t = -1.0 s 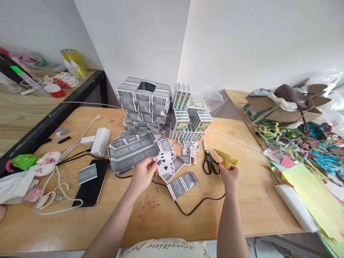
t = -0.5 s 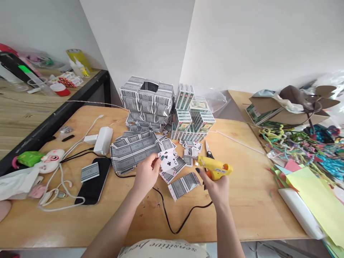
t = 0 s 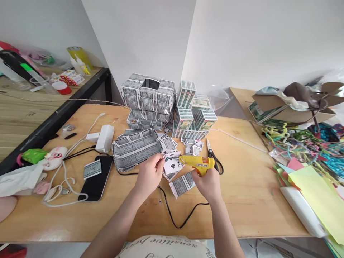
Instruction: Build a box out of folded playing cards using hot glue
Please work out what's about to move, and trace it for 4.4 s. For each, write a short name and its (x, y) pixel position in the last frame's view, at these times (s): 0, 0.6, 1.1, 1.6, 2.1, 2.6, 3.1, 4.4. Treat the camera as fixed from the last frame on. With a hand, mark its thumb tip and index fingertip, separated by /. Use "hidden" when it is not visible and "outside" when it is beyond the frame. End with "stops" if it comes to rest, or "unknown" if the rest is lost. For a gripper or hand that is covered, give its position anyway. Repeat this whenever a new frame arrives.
yellow hot glue gun: (200, 163) (200, 163) (226, 162) (232, 167) stops
clubs playing card: (172, 163) (171, 163) (168, 165) (165, 164) (159, 159) (157, 159) (158, 160) (165, 172)
gray-backed card strip with red pips: (178, 165) (178, 165) (178, 165) (178, 165) (171, 171) stops
left hand: (164, 161)/(166, 162) (163, 161)/(164, 163) (160, 161)/(160, 166) (158, 162)/(159, 164) (152, 159)/(153, 160) (151, 158)/(151, 160) (151, 160)/(152, 160) (160, 165)/(164, 166)
right hand: (196, 170)/(195, 172) (197, 171)/(196, 174) (217, 168)/(219, 173) (229, 166)/(233, 168) (172, 171)/(172, 170) (174, 171)/(173, 170) (176, 164)/(175, 168) (177, 166)/(179, 172)

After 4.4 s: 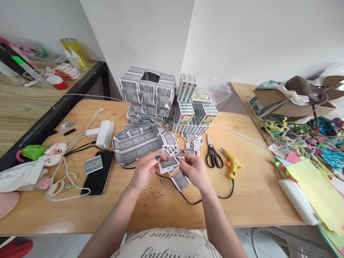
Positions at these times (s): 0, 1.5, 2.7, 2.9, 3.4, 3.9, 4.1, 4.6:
clubs playing card: (167, 166) (173, 166) (171, 165) (172, 162) (195, 161) (197, 159) (195, 158) (184, 161)
gray-backed card strip with red pips: (172, 163) (178, 161) (177, 161) (181, 158) (205, 160) (208, 164) (206, 165) (192, 166)
shallow tray made of cards: (137, 145) (137, 145) (137, 145) (138, 144) (141, 145) (145, 146) (144, 145) (149, 143)
left hand: (161, 159)/(166, 160) (173, 168)/(168, 176) (155, 159)/(156, 150) (150, 160)/(153, 151) (149, 160)/(153, 156) (151, 162)/(155, 160) (150, 160)/(152, 158) (150, 159)/(152, 155)
right hand: (178, 160)/(180, 166) (180, 166)/(181, 170) (188, 158)/(187, 156) (195, 154)/(193, 156) (216, 163)/(218, 161) (212, 169)/(216, 169) (209, 173)/(216, 170) (199, 171)/(200, 166)

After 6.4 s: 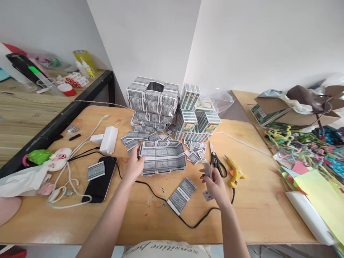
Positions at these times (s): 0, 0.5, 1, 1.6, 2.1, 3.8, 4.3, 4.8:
clubs playing card: (194, 169) (197, 167) (194, 174) (194, 174) (194, 174) (194, 174) (194, 174) (194, 179)
gray-backed card strip with red pips: (207, 179) (204, 176) (201, 180) (201, 180) (201, 180) (201, 180) (201, 180) (201, 186)
shallow tray made of cards: (162, 157) (158, 154) (146, 151) (135, 150) (141, 153) hidden (135, 145) (136, 150)
left hand: (142, 157)/(142, 144) (141, 157)/(141, 150) (130, 156)/(128, 153) (121, 159)/(119, 157) (126, 160)/(123, 156) unknown
right hand: (204, 175)/(205, 172) (205, 162)/(204, 164) (197, 162)/(198, 165) (190, 153)/(187, 152) (194, 153)/(192, 147) (213, 148)/(210, 146) (200, 150)/(202, 146) (189, 172)/(195, 180)

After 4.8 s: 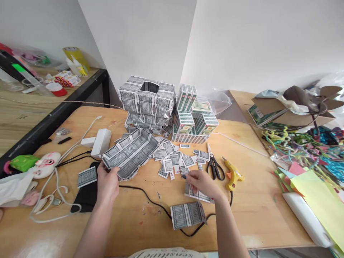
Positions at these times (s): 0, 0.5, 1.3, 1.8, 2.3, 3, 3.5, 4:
gray-backed card strip with red pips: (199, 193) (194, 166) (195, 162) stops
small spades card piece: hidden hidden hidden hidden hidden (167, 149) (174, 148) (179, 153)
left hand: (120, 165)/(113, 155) (123, 170)/(103, 157) (166, 185)/(168, 174) (164, 180)/(162, 171) (160, 167)/(166, 157) (165, 165)/(168, 158) (164, 167)/(169, 154) (185, 163)/(179, 141)
right hand: (186, 177)/(192, 185) (195, 175)/(196, 172) (183, 177)/(183, 168) (179, 171)/(178, 170) (181, 153)/(177, 150) (169, 152)/(171, 146) (177, 147)/(181, 152) (182, 149)/(179, 152)

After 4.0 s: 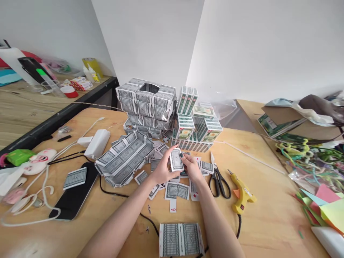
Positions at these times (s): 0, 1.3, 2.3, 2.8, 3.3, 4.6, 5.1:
left hand: (182, 171)/(177, 146) (174, 159)/(174, 155) (173, 158)/(174, 156) (174, 158)/(175, 157) (174, 159)/(174, 159) (170, 156)/(171, 157) (170, 155)/(170, 157)
right hand: (180, 156)/(177, 159) (180, 158)/(177, 154) (178, 158)/(176, 156) (180, 156)/(178, 159) (179, 157)/(179, 162) (174, 159)/(174, 169) (174, 162)/(174, 171)

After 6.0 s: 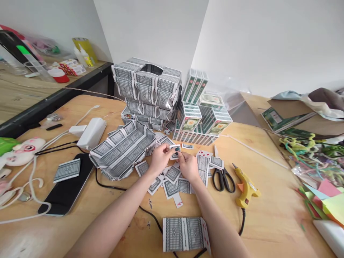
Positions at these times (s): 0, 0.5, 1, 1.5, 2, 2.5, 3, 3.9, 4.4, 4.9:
yellow hot glue gun: (247, 186) (247, 186) (247, 186) (247, 186) (247, 186) (247, 186) (247, 186) (247, 187) (232, 172) (213, 155)
small spades card piece: (175, 151) (178, 152) (176, 158) (175, 153) (181, 151) (179, 148) (175, 147) (177, 149) stops
left hand: (176, 148)/(169, 154) (174, 149)/(172, 155) (178, 152)/(170, 157) (173, 146)/(172, 152) (179, 158)/(181, 146) (175, 150)/(177, 143) (169, 143)/(170, 149) (172, 148)/(168, 154) (172, 148)/(170, 154) (171, 148)/(171, 152)
right hand: (179, 152)/(178, 162) (181, 150)/(182, 159) (179, 155)/(180, 161) (178, 154)/(178, 158) (185, 148)/(181, 151) (184, 150)/(181, 153) (180, 153)/(179, 153) (239, 192)/(243, 195) unknown

